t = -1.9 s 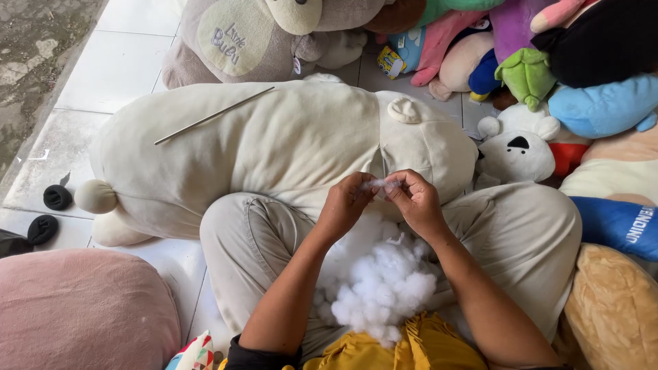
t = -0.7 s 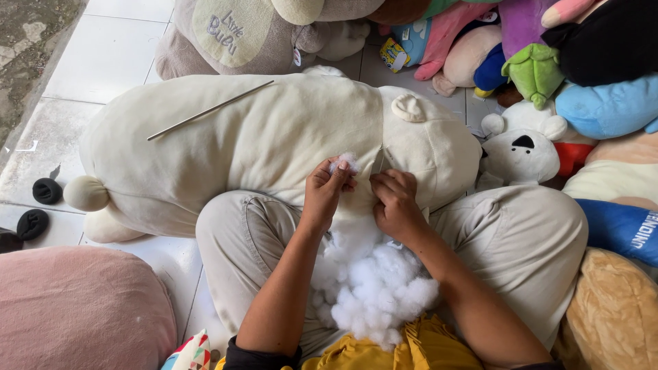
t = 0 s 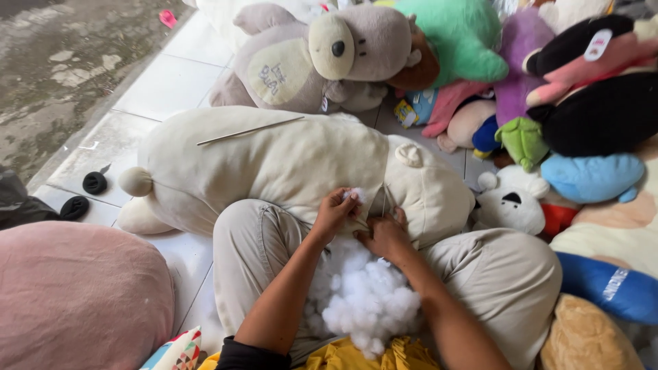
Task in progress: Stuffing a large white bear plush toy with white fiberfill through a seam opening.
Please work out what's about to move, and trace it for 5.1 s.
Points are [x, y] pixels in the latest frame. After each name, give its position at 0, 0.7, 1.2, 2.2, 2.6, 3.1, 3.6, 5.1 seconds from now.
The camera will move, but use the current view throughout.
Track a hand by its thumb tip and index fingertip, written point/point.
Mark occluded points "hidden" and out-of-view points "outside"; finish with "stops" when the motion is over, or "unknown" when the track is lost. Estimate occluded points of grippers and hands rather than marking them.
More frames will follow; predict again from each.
small tuft of fiberfill: [355, 195] [390, 212] [377, 223] [367, 224] [371, 234] [377, 233] [349, 216] [355, 216]
left hand: [353, 194]/[356, 193] [389, 211]/[385, 204] [371, 220]/[375, 214] [364, 226]/[366, 226] [368, 233]/[367, 240] [367, 234]/[366, 241] [344, 213]/[356, 213] [350, 214]/[361, 212]
right hand: [355, 232]/[369, 230] [384, 228]/[378, 223] [380, 232]/[378, 226] [375, 244]/[378, 227] [377, 240]/[375, 230] [388, 229]/[386, 226] [410, 198]/[410, 190] [362, 209]/[370, 208]

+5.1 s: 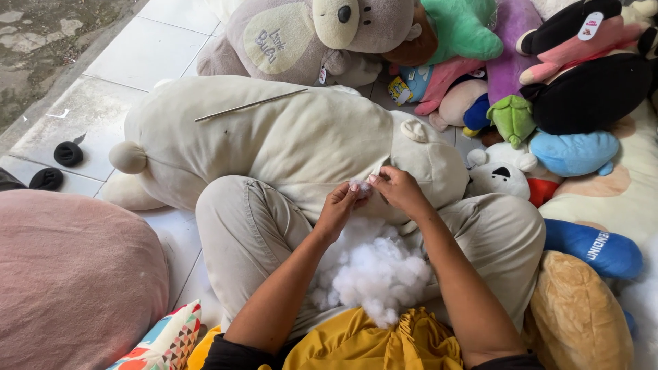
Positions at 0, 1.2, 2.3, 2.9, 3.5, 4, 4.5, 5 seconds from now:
large white bear plush: [293, 144] [294, 142] [294, 142] [294, 142] [306, 139] [304, 140] [313, 130] [314, 130]
small tuft of fiberfill: [361, 187] [362, 193] [371, 196] [380, 186] hidden hidden [383, 165] [384, 170]
left hand: [356, 185]/[366, 183] [365, 190]/[366, 182] [370, 196]/[370, 196] [372, 197]/[372, 194] [375, 173]/[368, 176] [381, 179]/[378, 177] [380, 164]/[377, 164] [379, 166]/[376, 164]
right hand: [369, 179]/[374, 179] [370, 199]/[367, 190] [376, 196]/[372, 193] [383, 182]/[384, 179] [379, 181]/[375, 184] [375, 192]/[380, 173] [385, 172]/[387, 179] [393, 183]/[385, 184]

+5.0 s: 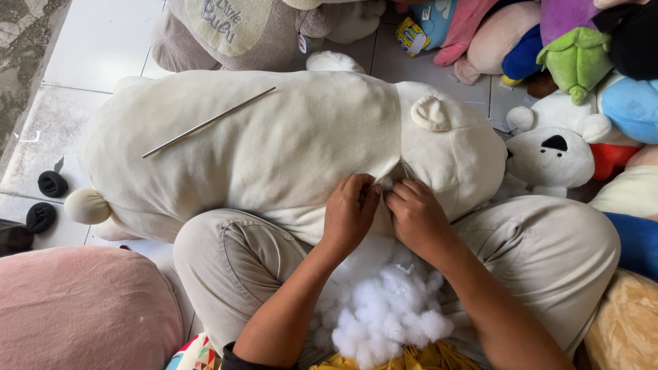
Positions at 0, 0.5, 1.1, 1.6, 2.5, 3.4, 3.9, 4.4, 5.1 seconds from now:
large white bear plush: [288, 148] [287, 147] [283, 157] [282, 168] stops
small tuft of fiberfill: hidden hidden hidden hidden hidden [374, 243] [347, 220] [347, 226] [390, 246]
left hand: [376, 187]/[372, 184] [380, 190]/[375, 188] [381, 213]/[387, 206] [391, 263]/[389, 248] [380, 251]/[379, 243] [377, 244]/[377, 242] [347, 217]/[352, 215] [338, 217]/[350, 209] [386, 250]/[387, 250]
right hand: [397, 201]/[387, 203] [380, 200]/[374, 191] [384, 210]/[377, 203] [395, 270]/[398, 245] [391, 263]/[395, 221] [368, 257]/[372, 231] [383, 242]/[379, 236] [384, 264]/[379, 252] [392, 249]/[388, 237]

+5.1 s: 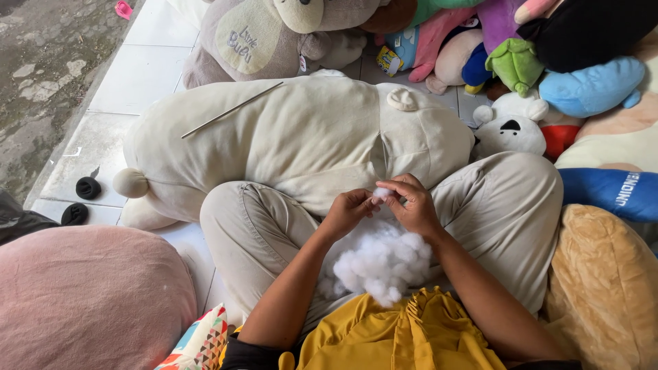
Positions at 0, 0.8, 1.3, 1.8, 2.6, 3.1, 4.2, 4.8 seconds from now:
large white bear plush: [293, 141] [293, 141] [293, 141] [295, 134] [297, 123] [297, 121] [292, 128] [285, 130]
small tuft of fiberfill: [381, 193] [374, 193] [387, 162] [386, 149] hidden hidden hidden hidden
left hand: [378, 198]/[380, 202] [374, 196]/[379, 198] [366, 174]/[366, 168] [359, 162]/[351, 165] [365, 148]/[361, 153] [366, 144]/[361, 152] [362, 155]/[360, 154] [373, 184]/[372, 181]
right hand: [383, 194]/[378, 183] [378, 197]/[376, 183] [392, 159]/[393, 156] [392, 152]/[388, 143] [376, 173]/[362, 162] [362, 177]/[367, 131] [377, 165]/[379, 128] [386, 201]/[381, 198]

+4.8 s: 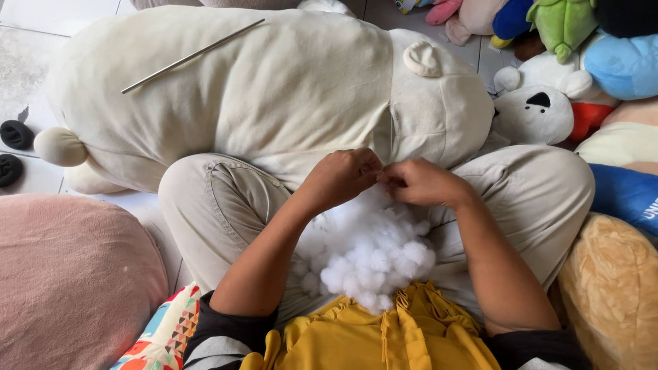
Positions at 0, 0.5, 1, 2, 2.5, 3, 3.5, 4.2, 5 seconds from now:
small tuft of fiberfill: hidden [395, 172] [405, 156] [388, 151] [402, 131] [386, 125] hidden hidden hidden
left hand: [375, 176]/[374, 170] [390, 189]/[387, 174] [384, 196]/[385, 191] [375, 152]/[374, 134] [372, 149]/[368, 131] [363, 138]/[360, 138] stops
right hand: [387, 193]/[381, 185] [393, 166]/[392, 156] [410, 151]/[407, 139] [380, 160]/[381, 159] [396, 139]/[396, 114] [390, 140]/[393, 115] [345, 173]/[369, 157] [344, 171]/[359, 146] [352, 162]/[369, 158]

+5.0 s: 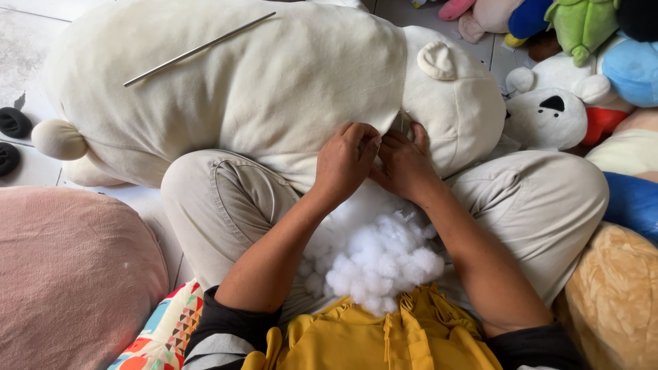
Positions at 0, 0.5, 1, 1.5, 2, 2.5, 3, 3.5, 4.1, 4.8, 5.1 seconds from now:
large white bear plush: [273, 85] [276, 98] stops
pile of white fiberfill: [374, 253] [374, 253] [374, 253] [386, 249] [384, 233] [374, 191] [361, 196] [356, 196] [354, 202] [362, 202] [358, 221]
left hand: [374, 142]/[374, 139] [384, 157]/[387, 149] [388, 207]/[390, 202] [368, 326]/[367, 218] [352, 248]/[367, 202] [354, 250]/[352, 228] [382, 242]/[369, 220] [381, 226]/[388, 216] [386, 223]/[386, 216] [394, 229]/[399, 220] [371, 226]/[367, 213]
right hand: [361, 164]/[378, 160] [392, 210]/[392, 197] [389, 244]/[389, 236] [406, 243]/[400, 203] [381, 259]/[387, 207] [392, 250]/[393, 211] [365, 262]/[371, 234] [392, 274]/[388, 262] [409, 209]/[404, 199] [407, 181]/[426, 160] [378, 196]/[382, 184]

